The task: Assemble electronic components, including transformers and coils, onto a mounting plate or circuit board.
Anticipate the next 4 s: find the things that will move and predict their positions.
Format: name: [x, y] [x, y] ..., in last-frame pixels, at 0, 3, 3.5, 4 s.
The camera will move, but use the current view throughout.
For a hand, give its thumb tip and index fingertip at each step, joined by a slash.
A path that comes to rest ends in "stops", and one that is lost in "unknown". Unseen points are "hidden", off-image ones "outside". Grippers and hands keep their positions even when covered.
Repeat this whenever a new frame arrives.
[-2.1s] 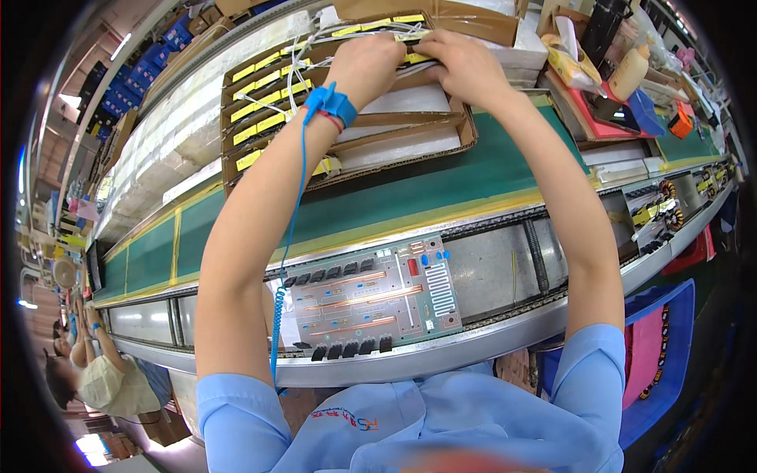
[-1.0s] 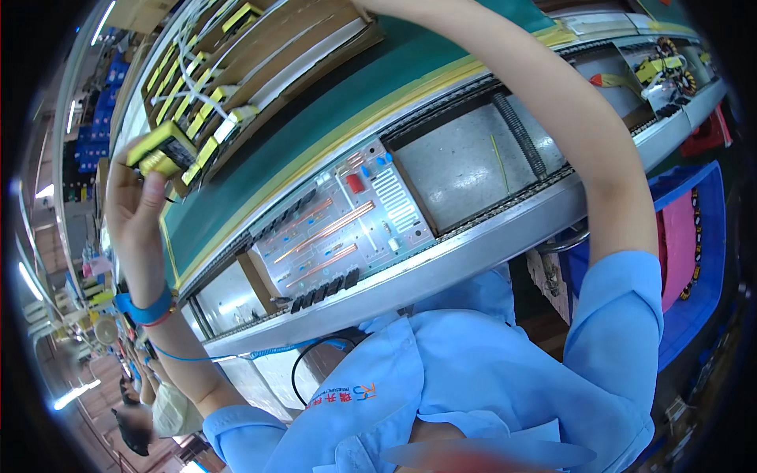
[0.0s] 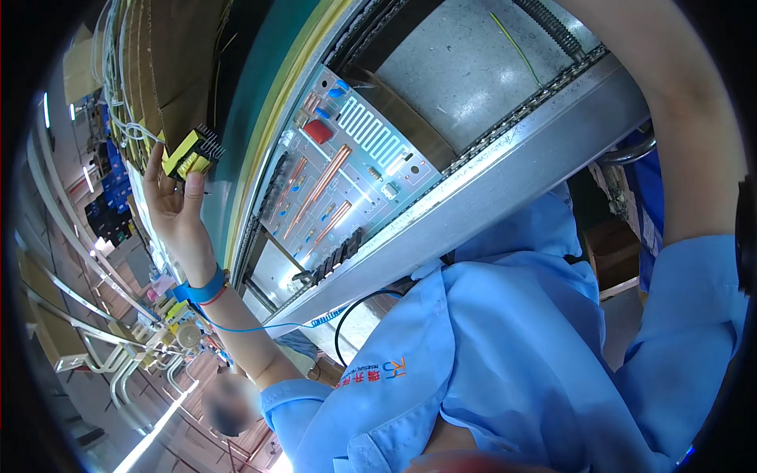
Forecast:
yellow transformer: [192, 155] [289, 224] [276, 239] [276, 239]
left hand: [193, 170]/[161, 149] [294, 247]/[280, 207] [215, 190]/[183, 175] [191, 152]/[182, 154]

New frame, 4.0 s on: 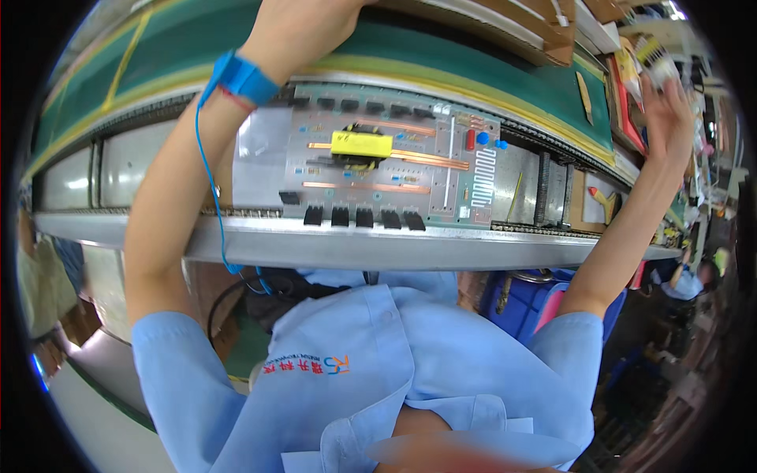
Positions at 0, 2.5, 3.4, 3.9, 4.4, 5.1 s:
yellow transformer with white leads: [654, 59] [413, 155] [403, 153] stops
cardboard box of transformers: [497, 24] hidden outside [552, 23] [542, 9] outside
bunch of loose yellow wires: hidden hidden hidden hidden [566, 74] [554, 46]
left hand: outside outside outside [505, 18]/outside [480, 9]/outside [455, 33]/[448, 20]
right hand: [667, 87]/[660, 65] [428, 175]/[395, 126] [471, 69]/[458, 42] outside [425, 48]/[406, 10] [546, 57]/[549, 55]

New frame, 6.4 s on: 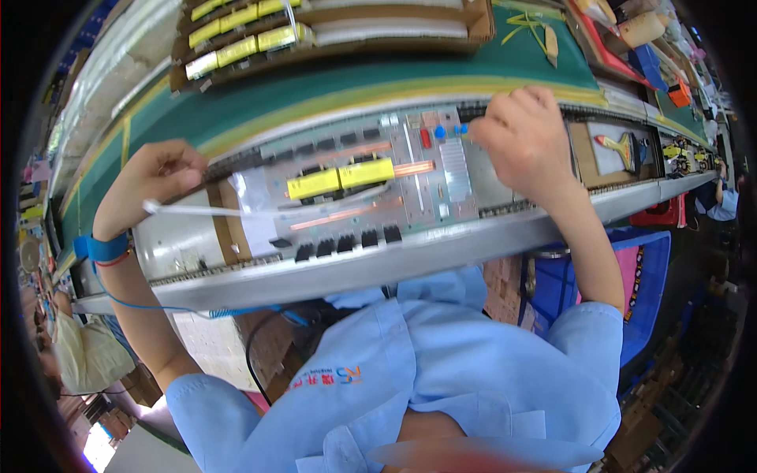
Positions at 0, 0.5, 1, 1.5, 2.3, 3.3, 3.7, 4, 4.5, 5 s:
yellow transformer with white leads: [367, 175] [361, 179] hidden hidden [410, 169] [411, 166] [405, 168] [408, 166] hidden hidden
yellow transformer: hidden hidden hidden hidden [276, 184] [327, 184] [336, 182] [319, 185] [337, 181] [337, 181]
yellow wire with ring terminal: [464, 134] [536, 107] stops
left hand: [194, 175]/[200, 163] outside outside outside [276, 202]/[268, 155] [299, 206]/[331, 159] [307, 210]/[336, 161] [294, 229]/[300, 175] [313, 194]/[318, 162] [340, 216]/[342, 166]
right hand: [484, 135]/[484, 133] [367, 233]/[328, 196] [362, 200]/[348, 188] [398, 191]/[402, 171] [404, 123]/[391, 121] [394, 127]/[395, 125] [400, 120]/[393, 113] [382, 147]/[358, 137] [419, 168]/[376, 174] [431, 175]/[411, 180]

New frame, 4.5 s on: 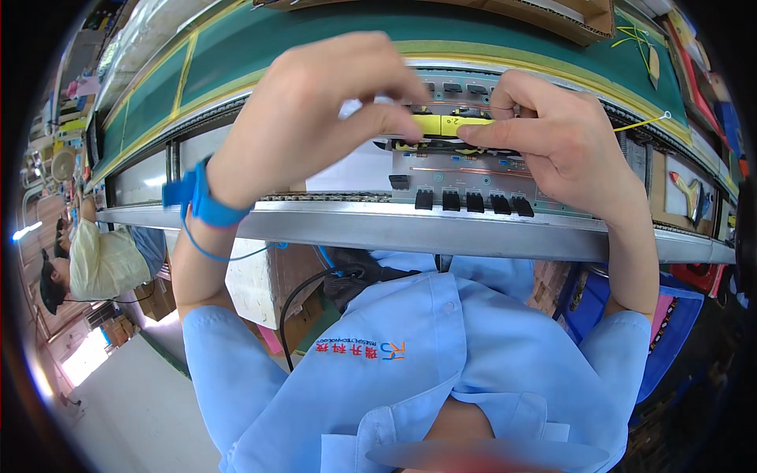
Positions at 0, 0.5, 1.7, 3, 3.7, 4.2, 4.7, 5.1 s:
copper toroidal coil: hidden hidden hidden [620, 198] [588, 131] [585, 120] [584, 122] [584, 113]
copper toroidal coil: hidden hidden hidden [611, 276] [607, 209] [608, 201] [607, 204] [587, 199]
left hand: [405, 131]/[421, 98] [426, 165]/[443, 111] [390, 72]/[392, 62] [412, 99]/[429, 80] [402, 131]/[429, 108] [407, 125]/[432, 107] [409, 123]/[435, 105] [405, 114]/[435, 102]
right hand: [521, 139]/[477, 131] [532, 151]/[512, 149] [632, 309]/[645, 301] [620, 234]/[619, 209] [568, 149]/[582, 141] [568, 145]/[577, 138] [577, 154]/[586, 124] [575, 203]/[592, 150]

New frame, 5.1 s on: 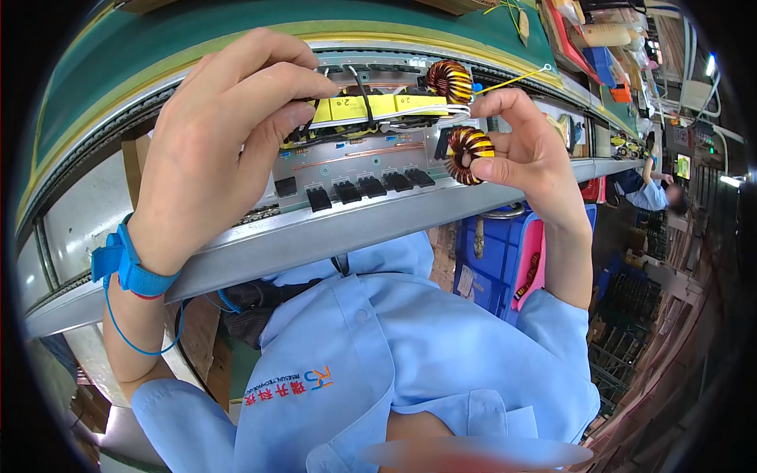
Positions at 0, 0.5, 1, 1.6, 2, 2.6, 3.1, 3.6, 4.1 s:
green circuit board: [373, 132] [373, 132] [373, 132] [454, 113] [502, 124] [543, 134] [571, 143] [587, 136] hidden
copper toroidal coil: [468, 155] [456, 150] [442, 146] [596, 166] [596, 166] [596, 166] [596, 166] hidden hidden
left hand: [280, 107]/[317, 86] [285, 112]/[329, 77] [267, 129]/[268, 92] [406, 137]/[377, 60] [494, 162]/[479, 82] [344, 111]/[338, 82] [308, 115]/[300, 90] [312, 123]/[311, 98] [338, 133]/[347, 103]
right hand: [473, 161]/[480, 109] [461, 133]/[478, 127] [479, 165]/[495, 152] [368, 211]/[372, 198] [459, 187]/[462, 175] [525, 183]/[517, 161] [560, 173]/[551, 153] [574, 163]/[573, 147] [514, 40]/[514, 16]

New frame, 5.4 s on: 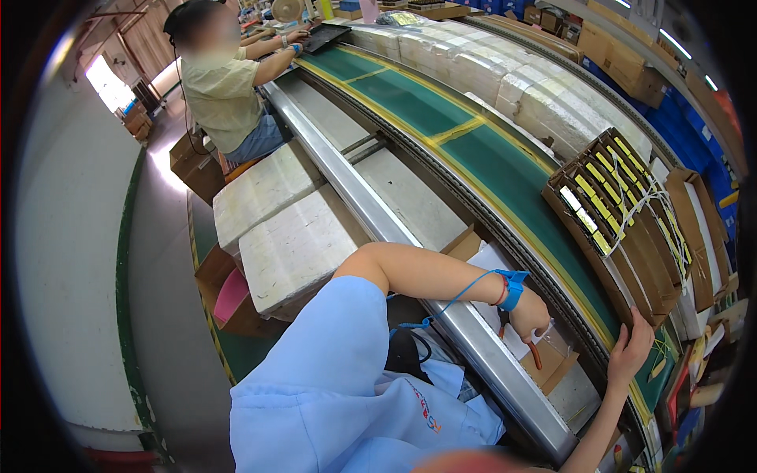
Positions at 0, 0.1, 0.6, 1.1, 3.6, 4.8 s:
left hand: [523, 345]/[534, 335] [522, 345]/[534, 335] [520, 345]/[530, 335] [517, 343]/[528, 335] [510, 332]/[518, 325] [506, 332]/[519, 323]

